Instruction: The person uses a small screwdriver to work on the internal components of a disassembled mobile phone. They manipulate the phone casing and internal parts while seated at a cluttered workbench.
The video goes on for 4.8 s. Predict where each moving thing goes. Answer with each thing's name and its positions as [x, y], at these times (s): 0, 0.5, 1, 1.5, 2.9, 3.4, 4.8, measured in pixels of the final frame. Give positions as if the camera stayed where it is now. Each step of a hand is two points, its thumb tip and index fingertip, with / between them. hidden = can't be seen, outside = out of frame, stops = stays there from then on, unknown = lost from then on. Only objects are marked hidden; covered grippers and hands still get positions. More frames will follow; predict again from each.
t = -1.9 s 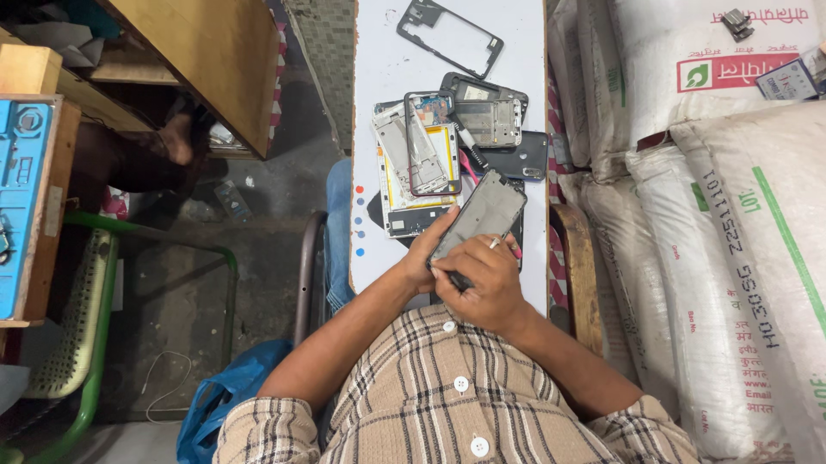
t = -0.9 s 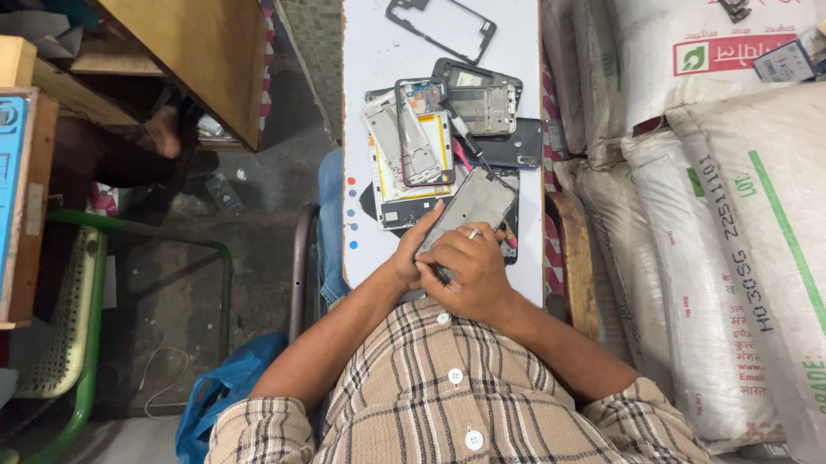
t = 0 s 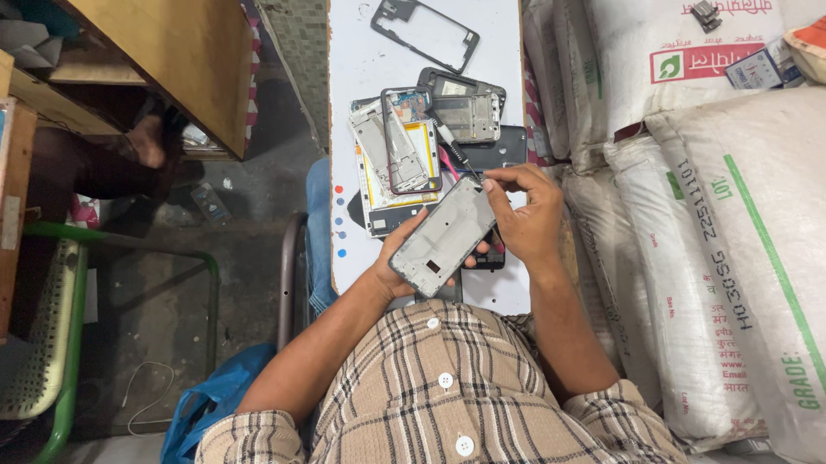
gray metal phone chassis with black rim: [444, 236] [447, 240] [455, 242] [461, 230] [441, 229] [443, 231] [450, 232]
left hand: [424, 206]/[475, 214] [426, 210]/[474, 215] [435, 219]/[475, 227] [404, 194]/[478, 203] [395, 202]/[459, 200] [401, 198]/[462, 203] [401, 192]/[473, 193]
right hand: [487, 181]/[490, 173] [480, 187]/[481, 177] [466, 199]/[468, 191] [468, 211]/[467, 202] [410, 220]/[410, 213] [419, 211]/[421, 202] [424, 227]/[426, 215]

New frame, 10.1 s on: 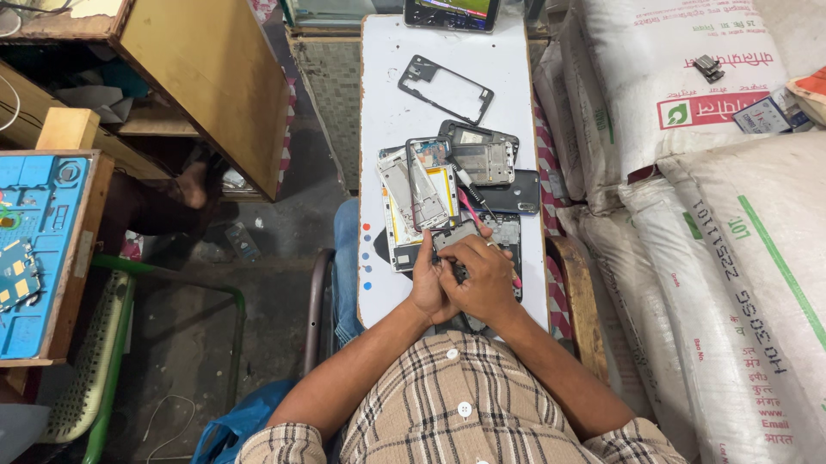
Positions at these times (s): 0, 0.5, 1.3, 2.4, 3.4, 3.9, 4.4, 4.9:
right hand: [444, 266]/[444, 254] [443, 265]/[443, 254] [444, 266]/[443, 254] [444, 266]/[444, 253] [468, 262]/[470, 255] [462, 275]/[462, 265] [467, 275]/[463, 264] [450, 246]/[450, 235]

